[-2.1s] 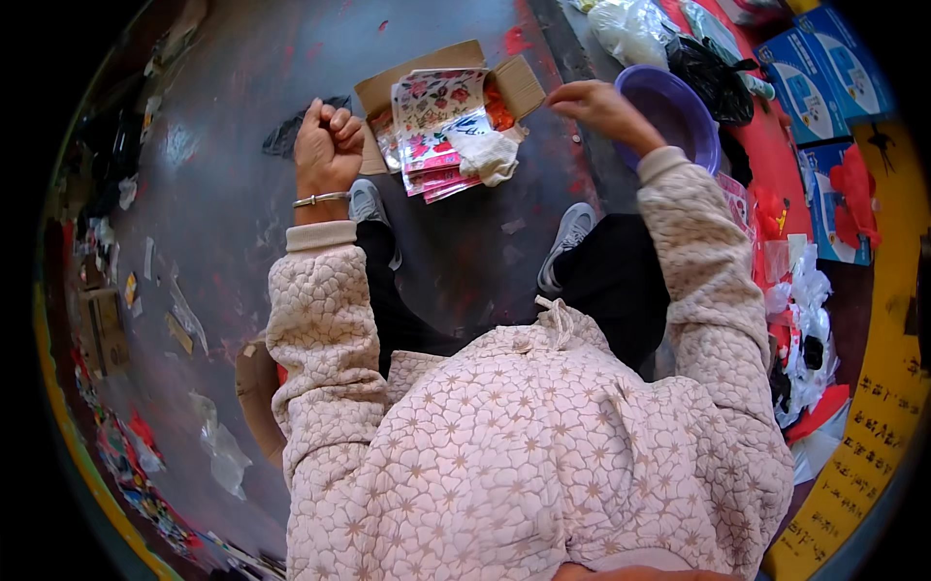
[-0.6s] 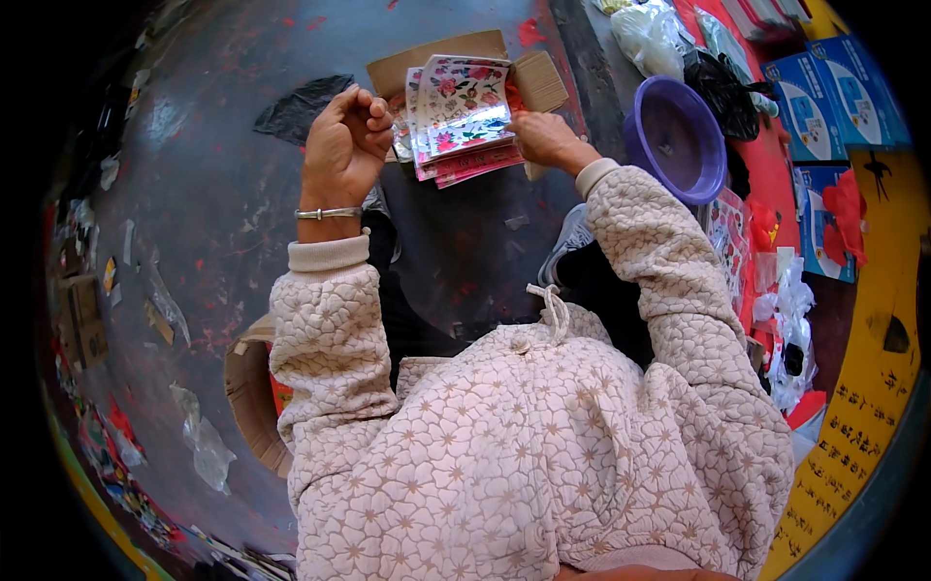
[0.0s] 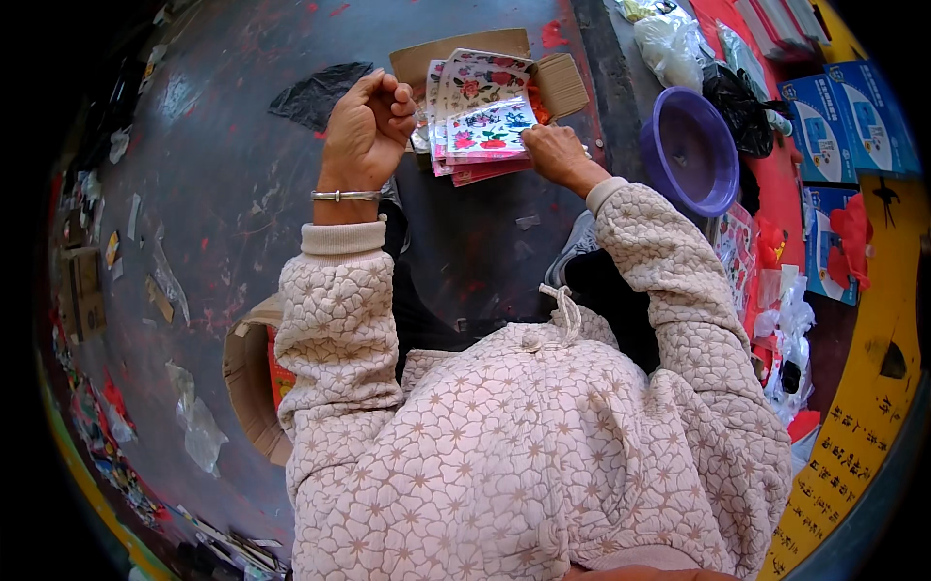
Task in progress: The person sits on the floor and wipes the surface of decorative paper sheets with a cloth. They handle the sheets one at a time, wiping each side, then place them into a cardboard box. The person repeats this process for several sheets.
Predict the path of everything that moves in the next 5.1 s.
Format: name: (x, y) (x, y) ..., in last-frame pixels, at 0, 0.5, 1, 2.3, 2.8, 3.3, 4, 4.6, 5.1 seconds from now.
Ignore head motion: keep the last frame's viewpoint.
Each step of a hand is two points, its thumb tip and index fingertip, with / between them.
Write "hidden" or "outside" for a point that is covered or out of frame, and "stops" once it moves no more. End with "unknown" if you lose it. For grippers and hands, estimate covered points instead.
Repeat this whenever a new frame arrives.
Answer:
white wiping cloth: (551, 162) (549, 155) (615, 81) (632, 116) (626, 121) (490, 43) (521, 31) (692, 49) (450, 148)
rose-patterned sticker sheet: (487, 107) (491, 102) (561, 50) (516, 126) (513, 127) (547, 149) (492, 157) (505, 131) (485, 120)
left hand: (381, 69)/(390, 83) (383, 67)/(392, 83) (427, 68)/(405, 39) (449, 70)/(468, 68) (466, 89)/(496, 80) (475, 97)/(472, 68) (443, 69)/(493, 62) (410, 60)/(459, 53) (386, 55)/(436, 48)
right hand: (534, 143)/(534, 144) (532, 134)/(539, 130) (619, 37)/(612, 42) (603, 62)/(596, 72) (603, 60)/(592, 70) (463, 133)/(464, 79) (506, 71)/(503, 39) (692, 42)/(681, 31) (489, 176)/(481, 163)

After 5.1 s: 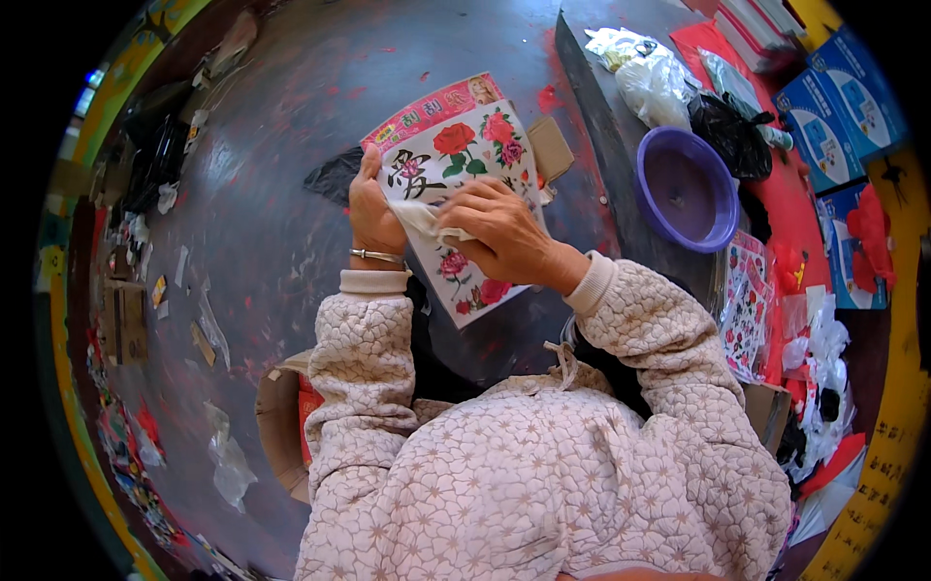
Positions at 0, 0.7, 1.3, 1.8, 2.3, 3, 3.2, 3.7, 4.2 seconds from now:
white wiping cloth: (422, 219) (563, 131) (579, 145) (475, 192) (589, 154) (588, 163) (591, 152) (588, 138) (605, 127)
rose-patterned sticker sheet: (463, 192) (493, 212) (503, 219) (483, 216) (492, 220) (506, 227) (502, 229) (503, 243) (502, 241)
left hand: (371, 147)/(410, 136) (394, 143)/(437, 137) (450, 175)/(469, 168) (434, 175)/(460, 162) (434, 182)/(465, 172) (461, 193)/(473, 183) (463, 196)/(475, 185) (468, 203)/(480, 196) (464, 204)/(476, 201)
right hand: (458, 240)/(447, 229) (536, 134)/(529, 139) (569, 119)/(560, 120) (493, 187)/(501, 177) (587, 105)/(561, 118) (560, 129)/(547, 126) (583, 112)/(567, 114) (566, 123)/(569, 126) (614, 106)/(612, 106)

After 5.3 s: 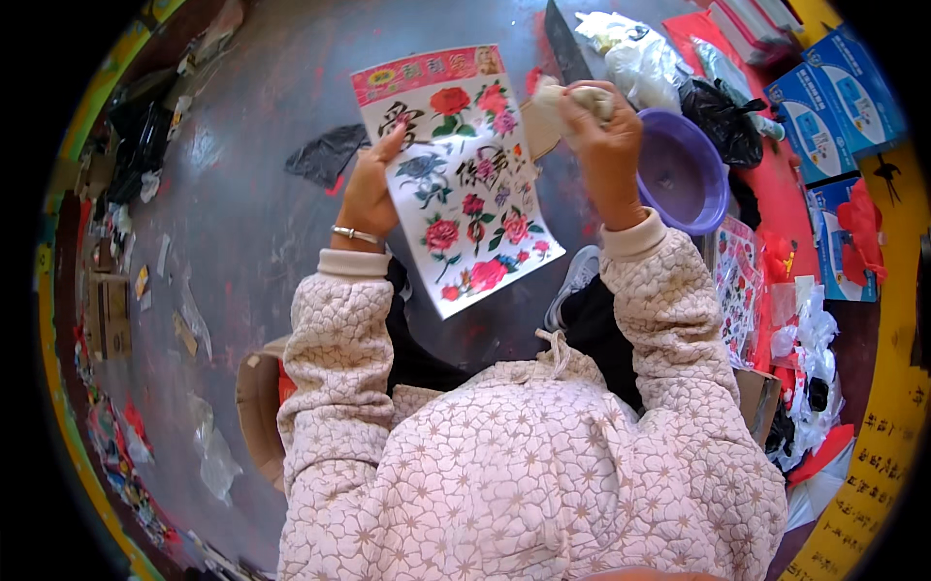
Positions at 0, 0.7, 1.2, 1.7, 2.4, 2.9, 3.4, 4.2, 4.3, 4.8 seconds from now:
white wiping cloth: (567, 102) (570, 145) (544, 129) (561, 118) (568, 114) (581, 133) (549, 92) (538, 178) (578, 148) (442, 158)
rose-patterned sticker sheet: (458, 177) (472, 174) (474, 178) (480, 161) (484, 155) (485, 149) (485, 148) (443, 117) (446, 119) (470, 128)
left hand: (401, 128)/(433, 127) (395, 129)/(428, 119) (382, 124)/(428, 115) (432, 164)/(443, 148) (430, 158)/(448, 144) (431, 153)/(446, 138) (434, 145)/(457, 134) (399, 117)/(425, 103) (400, 119)/(425, 104) (412, 125)/(443, 115)
right hand: (558, 111)/(562, 106) (560, 102)/(544, 117) (521, 138)/(515, 134) (535, 127)/(530, 117) (545, 121)/(537, 111) (579, 90)/(552, 98) (556, 97)/(556, 83) (539, 177)/(540, 170) (581, 129)/(580, 126) (454, 200)/(429, 183)

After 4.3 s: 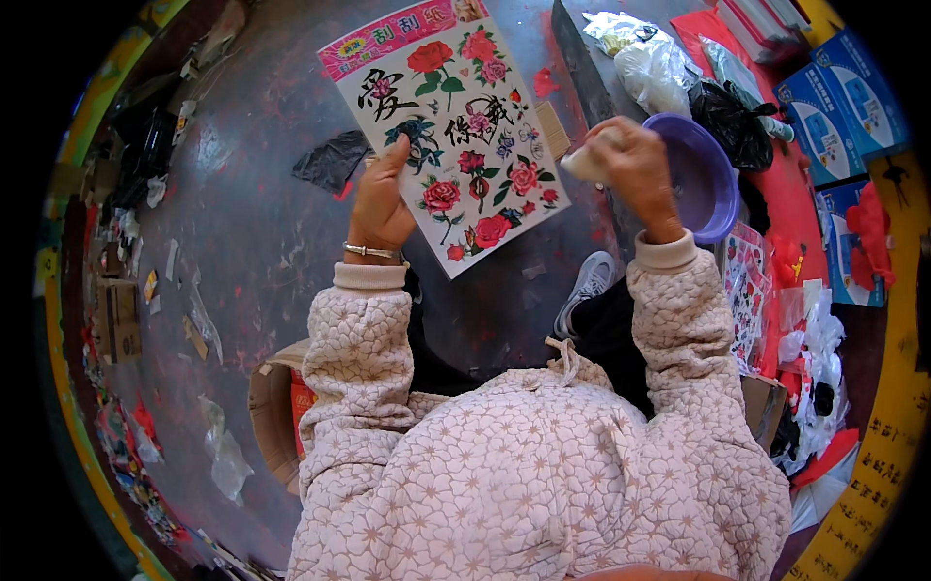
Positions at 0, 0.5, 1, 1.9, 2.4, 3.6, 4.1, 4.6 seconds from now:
white wiping cloth: (586, 163) (447, 178) (584, 157) (487, 198) (589, 146) (511, 248) (578, 171) (589, 189)
rose-patterned sticker sheet: (451, 134) (476, 142) (452, 133) (448, 127) (452, 134) (417, 126) (458, 146) (489, 170)
left hand: (403, 135)/(428, 118) (415, 140)/(448, 129) (379, 132)/(415, 114) (388, 128)/(421, 111) (374, 137)/(412, 115) (349, 138)/(388, 110) (384, 143)/(423, 122) (417, 150)/(451, 139)
right hand: (589, 143)/(589, 138) (460, 221)/(434, 206) (582, 156)/(579, 149) (491, 218)/(485, 209) (594, 142)/(591, 134) (513, 224)/(511, 221) (588, 113)/(550, 136) (556, 138)/(533, 140)

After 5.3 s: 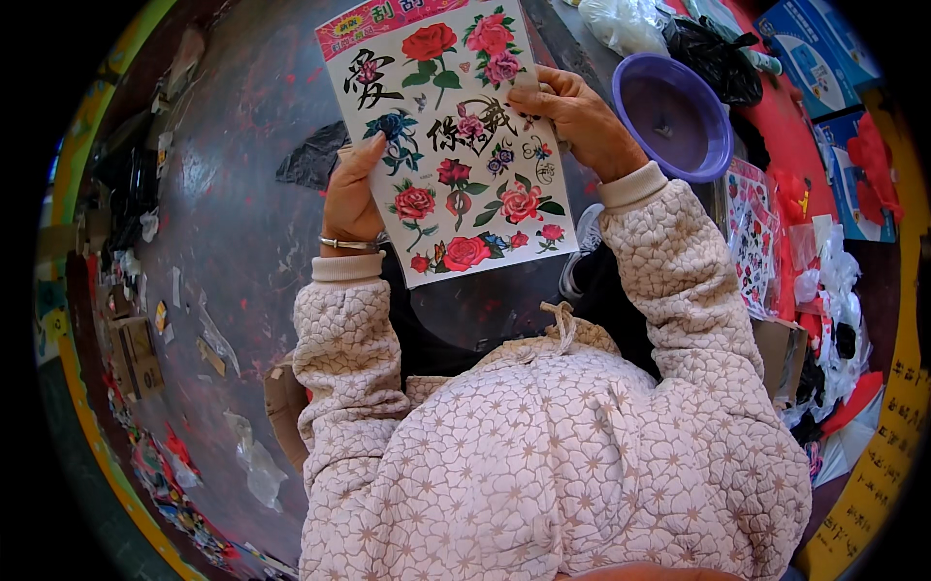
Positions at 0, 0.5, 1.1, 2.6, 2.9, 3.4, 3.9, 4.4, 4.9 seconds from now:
white wiping cloth: (535, 87) (543, 82) (516, 105) (466, 168) (365, 84) (537, 57) (394, 139) (541, 102) (554, 64)
rose-patterned sticker sheet: (448, 139) (462, 121) (448, 167) (411, 142) (469, 173) (449, 180) (444, 158) (444, 160) (473, 153)
left hand: (377, 135)/(406, 118) (366, 137)/(399, 114) (331, 134)/(380, 107) (343, 118)/(375, 97) (404, 147)/(415, 113) (393, 156)/(421, 130) (349, 120)/(403, 104) (346, 122)/(400, 103) (405, 147)/(425, 133)
right hand: (511, 96)/(494, 88) (523, 86)/(506, 80) (508, 114)/(491, 111) (512, 150)/(484, 139) (413, 113)/(383, 98) (546, 40)/(537, 35) (421, 176)/(399, 169) (540, 54)/(526, 66) (514, 64)/(512, 67)

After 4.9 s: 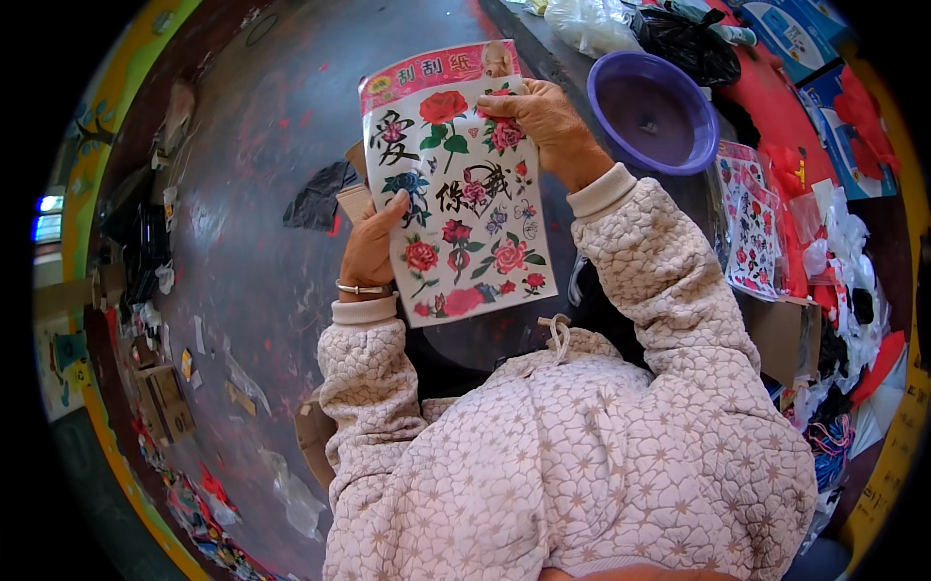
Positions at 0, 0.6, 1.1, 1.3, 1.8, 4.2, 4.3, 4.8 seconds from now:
white wiping cloth: (518, 90) (538, 172) (471, 155) (527, 124) (449, 181) (657, 150) (716, 184) (736, 291)
rose-patterned sticker sheet: (457, 189) (396, 169) (378, 155) (366, 153) (372, 153) (638, 30) (728, 81) (744, 224)
left hand: (393, 193)/(411, 175) (349, 174)/(359, 163) (336, 174)/(345, 159) (324, 179)/(334, 160) (334, 172)/(355, 149) (311, 181)/(361, 133) (325, 178)/(367, 141) (382, 159)/(414, 139)
right hand: (479, 98)/(479, 100) (495, 150)/(486, 150) (486, 129)/(487, 126) (515, 126)/(521, 119) (436, 178)/(433, 171) (682, 116)/(669, 101) (756, 169)/(742, 154) (757, 279)/(756, 276)

